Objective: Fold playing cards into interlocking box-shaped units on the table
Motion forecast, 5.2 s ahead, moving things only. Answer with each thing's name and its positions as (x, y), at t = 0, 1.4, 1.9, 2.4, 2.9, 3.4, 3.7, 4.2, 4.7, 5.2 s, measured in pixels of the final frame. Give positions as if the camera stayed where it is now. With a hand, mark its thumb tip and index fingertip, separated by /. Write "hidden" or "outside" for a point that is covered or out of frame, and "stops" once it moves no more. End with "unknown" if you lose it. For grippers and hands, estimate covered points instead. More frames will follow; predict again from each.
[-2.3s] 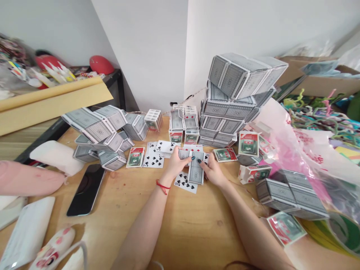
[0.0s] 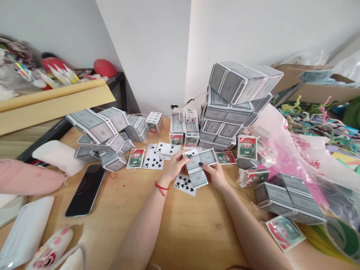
left hand: (192, 159)/(194, 155) (192, 161)/(193, 164) (195, 163)/(195, 165) (194, 160)/(195, 165) (194, 160)/(191, 167) (196, 159)/(197, 164) (196, 159)/(198, 161) (191, 156)/(191, 163) (192, 157)/(192, 163) (197, 157)/(195, 159)

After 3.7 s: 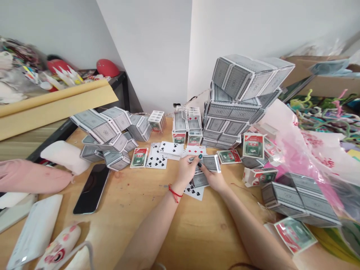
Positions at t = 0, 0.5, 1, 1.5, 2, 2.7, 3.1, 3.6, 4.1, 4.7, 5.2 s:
folded gray-backed playing card unit: (203, 167) (204, 165) (203, 166) (202, 167) (189, 158) (187, 152) (186, 150) (189, 149) (184, 145) (182, 145) (186, 146)
ten of spades playing card: (193, 190) (193, 190) (193, 190) (193, 190) (193, 190) (189, 186) (195, 174) (212, 164) (205, 165) (202, 167) (199, 169)
left hand: (200, 158)/(201, 159) (194, 155)/(194, 162) (195, 156)/(195, 162) (200, 156)/(198, 158) (184, 149)/(186, 148) (178, 147)/(178, 143) (177, 149)/(177, 140) (185, 153)/(184, 144) (179, 146)/(183, 146) (180, 147)/(182, 148) unknown
right hand: (200, 165)/(198, 158) (204, 162)/(201, 154) (200, 164)/(199, 156) (200, 165)/(197, 158) (197, 176)/(195, 170) (197, 187)/(194, 186) (198, 175)/(195, 170) (210, 160)/(211, 160) (206, 164)/(205, 164) (202, 170)/(199, 166) (200, 172)/(195, 166)

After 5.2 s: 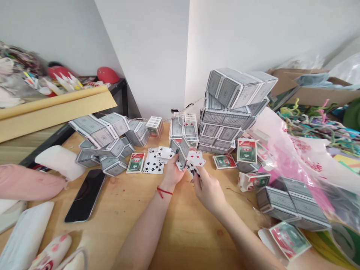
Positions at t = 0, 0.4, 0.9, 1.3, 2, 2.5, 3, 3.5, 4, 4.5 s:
folded gray-backed playing card unit: (183, 151) (186, 152) (193, 158) (185, 160) (182, 163) (182, 164) stops
ten of spades playing card: (194, 173) (193, 175) (197, 176) (190, 178) (188, 179) (189, 180) (188, 179) (188, 180) (189, 179) hidden
right hand: (196, 177)/(192, 170) (195, 178)/(190, 171) (197, 172)/(195, 171) (188, 178)/(188, 180) (188, 179)/(190, 183) (187, 180)/(191, 183) (187, 178)/(190, 182) (187, 179)/(190, 182) (188, 178)/(189, 181) (199, 178)/(194, 162)

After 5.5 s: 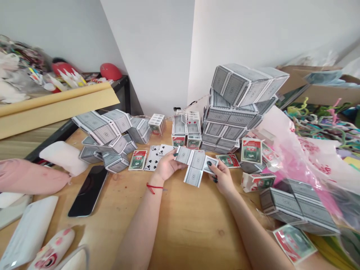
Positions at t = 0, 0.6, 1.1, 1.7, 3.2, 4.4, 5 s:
folded gray-backed playing card unit: (195, 165) (196, 171) (197, 171) (196, 170) (197, 172) stops
left hand: (177, 156)/(184, 147) (188, 165)/(189, 157) (191, 166)/(190, 158) (189, 165)/(189, 156) (191, 167)/(191, 158) (192, 165)/(186, 159) (193, 165)/(187, 158)

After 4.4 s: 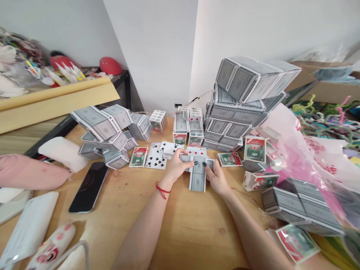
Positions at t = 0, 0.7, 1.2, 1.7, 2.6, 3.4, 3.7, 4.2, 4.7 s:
left hand: (194, 163)/(187, 156) (195, 163)/(188, 156) (193, 160)/(187, 151) (199, 163)/(193, 155) stops

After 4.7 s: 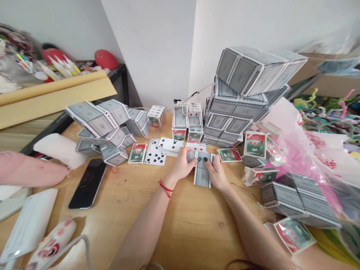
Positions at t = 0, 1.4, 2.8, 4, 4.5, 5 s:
folded gray-backed playing card unit: (202, 167) (196, 150) (201, 147) (196, 151) (193, 155) (193, 152)
left hand: (197, 159)/(193, 151) (199, 161)/(199, 147) (202, 158)/(201, 160) (188, 155)/(185, 167) (185, 157)/(184, 166) (189, 160)/(186, 168)
right hand: (206, 160)/(211, 163) (208, 159)/(207, 161) (202, 161)/(205, 170) (196, 166)/(203, 151) (192, 168)/(197, 151) (193, 164)/(195, 151)

